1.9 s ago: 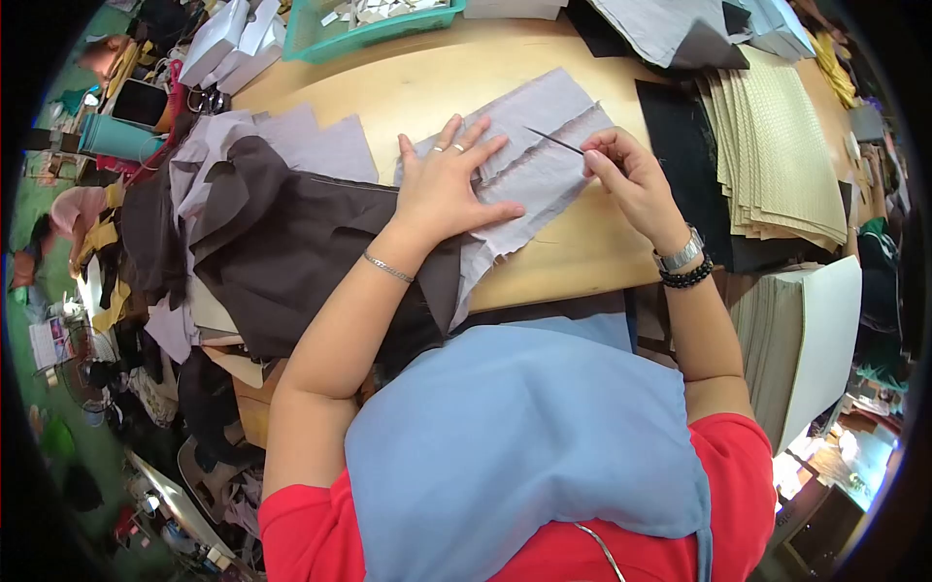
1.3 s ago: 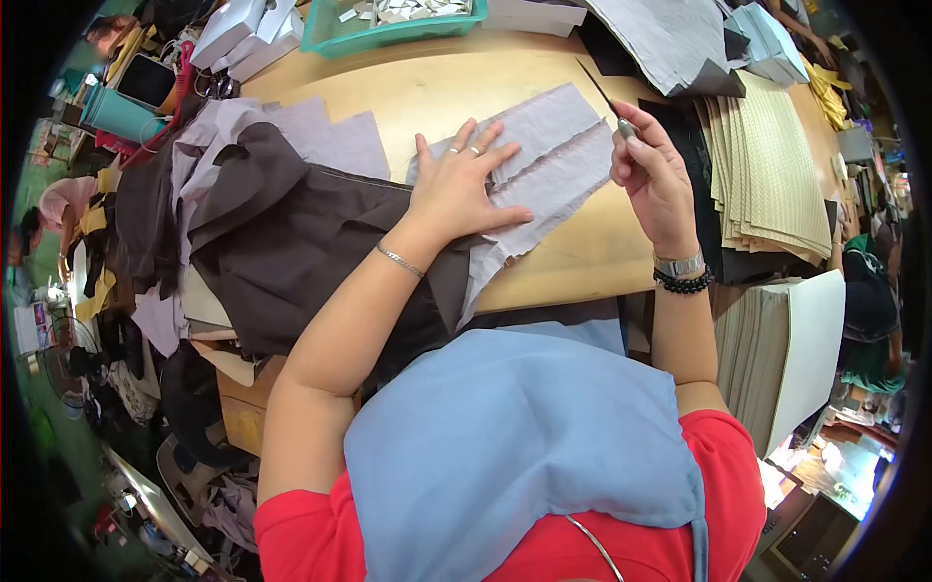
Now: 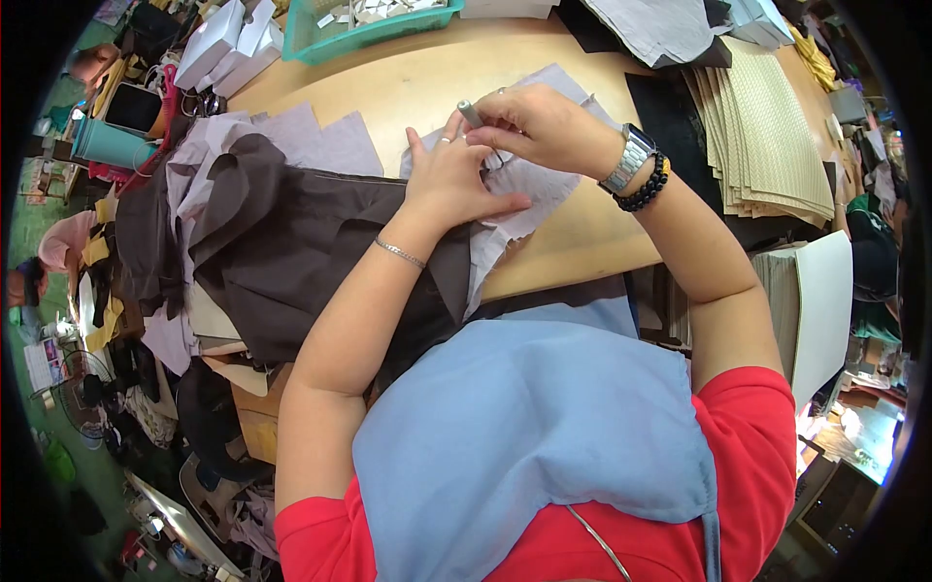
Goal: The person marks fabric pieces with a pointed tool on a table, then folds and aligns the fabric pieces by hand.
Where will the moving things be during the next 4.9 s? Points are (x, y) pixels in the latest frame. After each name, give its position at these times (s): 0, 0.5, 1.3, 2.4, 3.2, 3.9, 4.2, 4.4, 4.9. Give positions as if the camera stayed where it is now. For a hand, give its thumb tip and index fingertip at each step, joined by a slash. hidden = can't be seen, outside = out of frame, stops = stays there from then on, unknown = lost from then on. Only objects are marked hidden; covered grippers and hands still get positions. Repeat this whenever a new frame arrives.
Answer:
awl with grey handle: (475, 122) (499, 114) (521, 100) (521, 97) (596, 59) (562, 82) (563, 81) (561, 84) (613, 51)
brown fabric piece with lilac lining: (357, 237) (357, 236) hidden (366, 231) (377, 224) stops
right hand: (475, 138)/(483, 128) (506, 127)/(505, 114) (517, 116)/(512, 107) (516, 107)/(522, 97) (586, 63)/(583, 57) (553, 91)/(554, 82) (555, 90)/(559, 82) (555, 93)/(558, 85) (607, 66)/(611, 60)

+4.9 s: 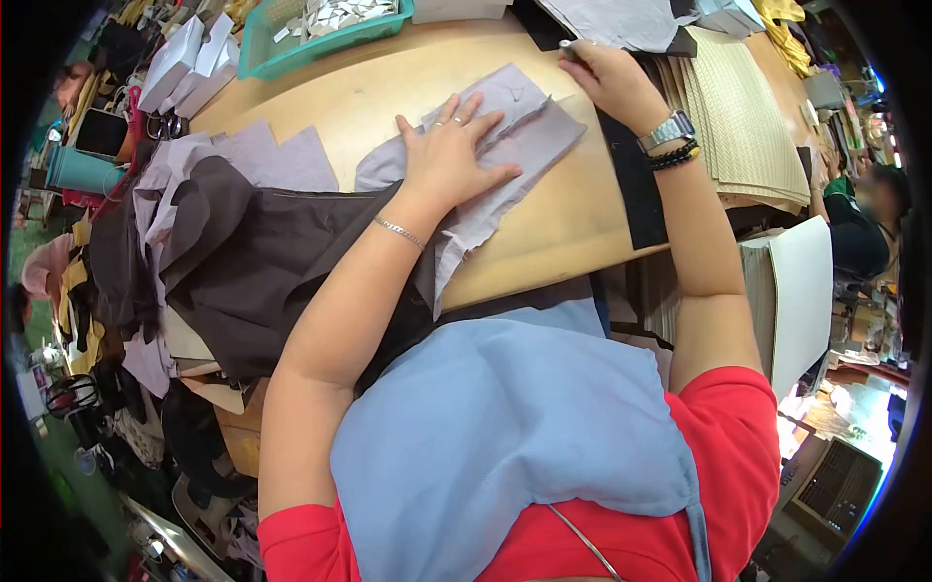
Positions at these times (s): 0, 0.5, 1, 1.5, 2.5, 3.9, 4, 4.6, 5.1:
awl with grey handle: (568, 48) (558, 68) (560, 67) (560, 70) (566, 69) (602, 119) (605, 124) (609, 133) (609, 133)
brown fabric piece with lilac lining: (334, 240) (335, 234) (336, 232) (336, 234) hidden (309, 252) (306, 255) (320, 259) (323, 257)
right hand: (561, 63)/(566, 57) (546, 73)/(544, 68) (547, 73)/(548, 69) (549, 77)/(548, 71) (556, 74)/(555, 67) (599, 125)/(603, 113) (601, 132)/(606, 119) (522, 158)/(514, 138) (523, 159)/(518, 142)

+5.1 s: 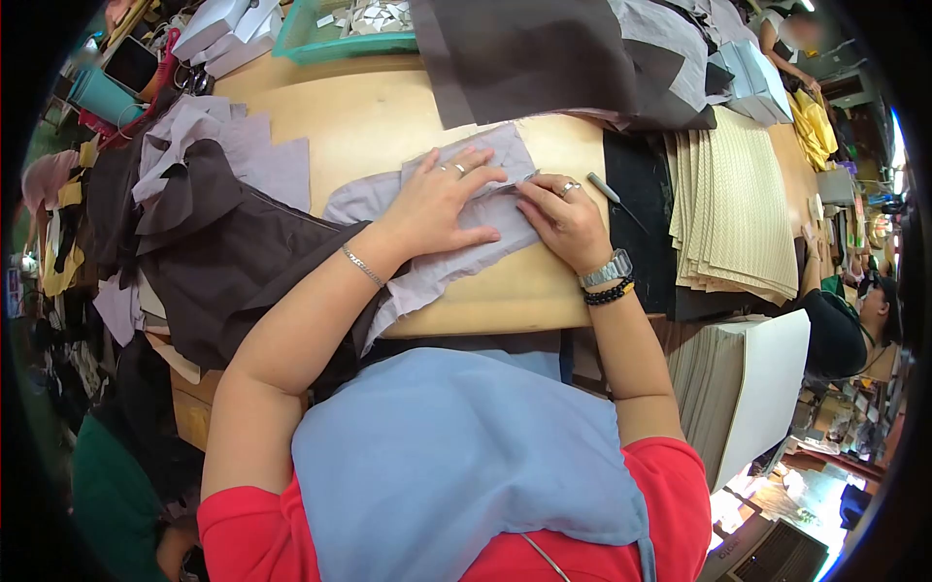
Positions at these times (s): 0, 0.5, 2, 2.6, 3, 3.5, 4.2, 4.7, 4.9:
brown fabric piece with lilac lining: (309, 255) (309, 252) (308, 257) (301, 266) (293, 263) (277, 271) (270, 270) (265, 273) (263, 275)
left hand: (493, 236)/(500, 178) (492, 236)/(501, 190) (475, 233)/(475, 204) (457, 237)/(454, 212) (432, 241)/(431, 228) (415, 248)/(409, 241) (396, 267)/(383, 253) (387, 277)/(378, 263) (384, 287)/(381, 267)
right hand: (523, 206)/(522, 189) (521, 202)/(525, 185) (523, 205)/(520, 189) (515, 213)/(498, 194) (492, 231)/(471, 209) (479, 243)/(455, 217) (470, 247)/(438, 222) (442, 264)/(417, 243) (432, 268)/(405, 245)

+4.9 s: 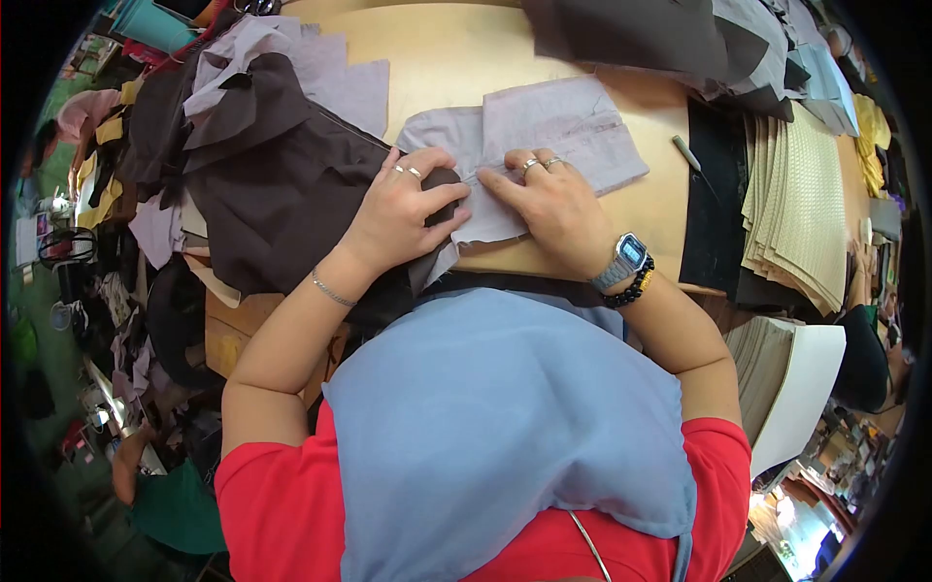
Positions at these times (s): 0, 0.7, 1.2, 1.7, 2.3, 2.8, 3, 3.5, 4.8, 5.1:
brown fabric piece with lilac lining: (329, 189) (330, 191) (326, 191) (320, 190) (324, 182) (312, 181) (315, 179) (367, 198) (377, 191) (372, 189)
left hand: (461, 215)/(461, 193) (457, 220)/(458, 198) (457, 218)/(456, 196) (458, 217)/(455, 188) (458, 216)/(462, 186) (465, 217)/(469, 184) (464, 217)/(468, 184) (568, 206)/(559, 174) (555, 159)/(553, 143) (544, 170)/(541, 151)
right hand: (516, 201)/(491, 173) (509, 204)/(475, 173) (503, 203)/(476, 176) (507, 209)/(472, 178) (594, 187)/(578, 143) (504, 213)/(505, 171) (514, 214)/(526, 161) (625, 136)/(642, 115) (612, 110)/(604, 93) (633, 104)/(626, 92)

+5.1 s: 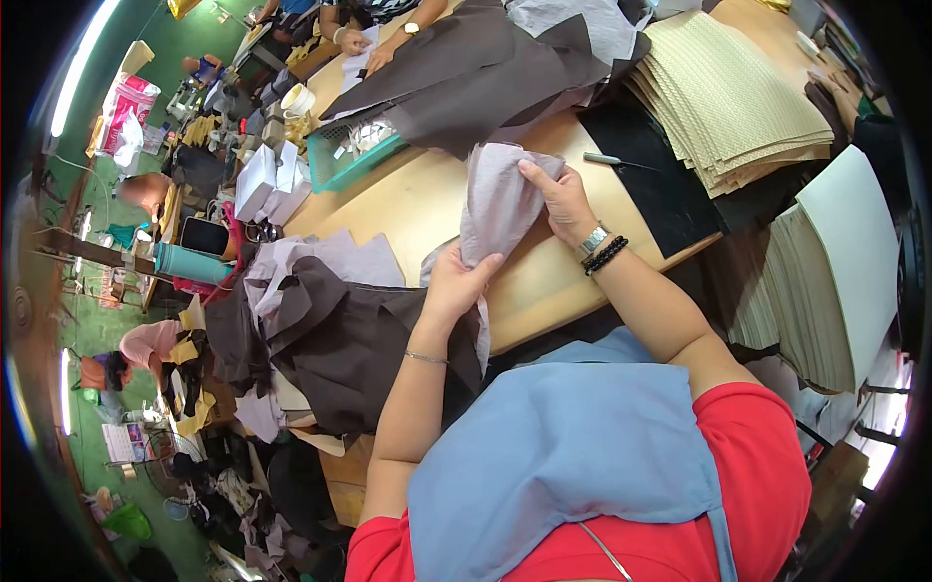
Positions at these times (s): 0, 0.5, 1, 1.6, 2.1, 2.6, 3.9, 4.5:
brown fabric piece with lilac lining: (386, 327) (486, 251) (811, 15) (743, 48) (721, 42) stops
brown fabric piece with lilac lining: (236, 332) (236, 332) (236, 332) (236, 332) (236, 332) (264, 316) (413, 248) (392, 318)
brown fabric piece with lilac lining: (488, 95) (488, 95) (488, 95) (488, 95) (474, 83) (473, 82) (480, 66) (457, 101)
left hand: (497, 256)/(491, 244) (412, 250)/(401, 213) (459, 299)/(455, 287) (472, 302)/(466, 294) (465, 304)/(457, 293) (320, 306)/(289, 297) (451, 299)/(416, 249) (431, 142)/(414, 135)
right hand: (519, 167)/(516, 160) (511, 213)/(488, 173) (803, 34)/(798, 13) (641, 57)/(645, 23) (500, 90)/(486, 65) (592, 149)/(589, 112) (536, 32)/(534, 28) (438, 214)/(435, 197)

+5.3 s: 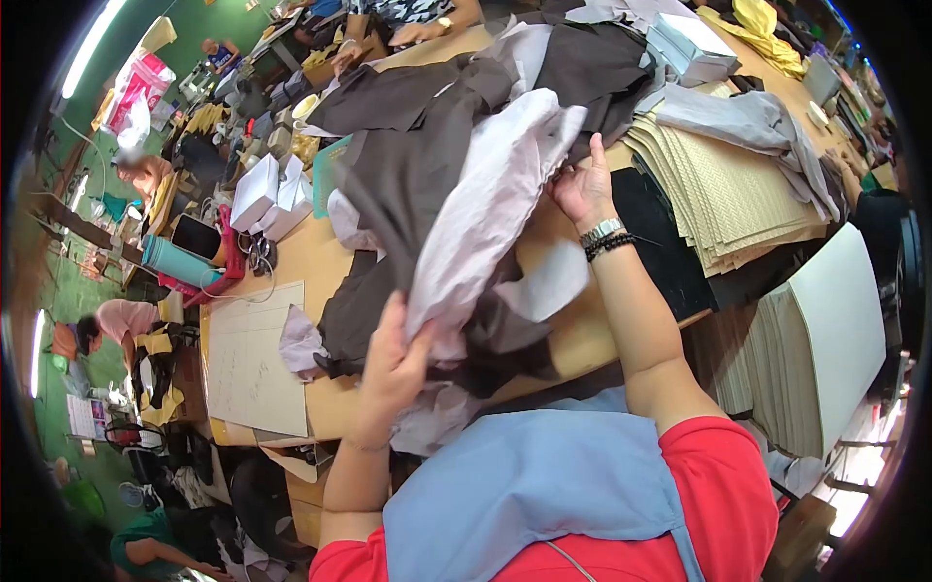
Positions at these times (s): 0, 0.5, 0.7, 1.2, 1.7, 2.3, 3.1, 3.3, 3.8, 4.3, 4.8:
brown fabric piece with lilac lining: (364, 327) (364, 327) (364, 327) (364, 327) (364, 327) (364, 327) (377, 342) (377, 337) (415, 282) (445, 273) (374, 324)
brown fabric piece with lilac lining: (466, 218) (420, 225) (418, 221) (313, 196) (266, 343) (274, 394) stops
brown fabric piece with lilac lining: hidden hidden hidden (485, 95) (485, 95) (285, 184) (202, 300) (229, 302) (243, 317) stops
left hand: (426, 326)/(396, 282) (320, 329)/(311, 307) (306, 312)/(296, 291) (133, 226)/(131, 213) (219, 403)/(211, 394) (331, 292)/(303, 264) (147, 370)/(145, 354) (205, 387)/(209, 382) (395, 355)/(376, 334) (380, 299)/(374, 280) (250, 356)/(253, 342)
right hand: (592, 131)/(556, 133) (587, 149)/(606, 131) (599, 144)/(625, 126) (617, 140)/(635, 120) (506, 126)/(504, 138) (293, 299)/(298, 295) (425, 264)/(419, 245) (417, 319)/(403, 277) (468, 226)/(452, 204) (501, 320)/(495, 283) (507, 331)/(502, 315)

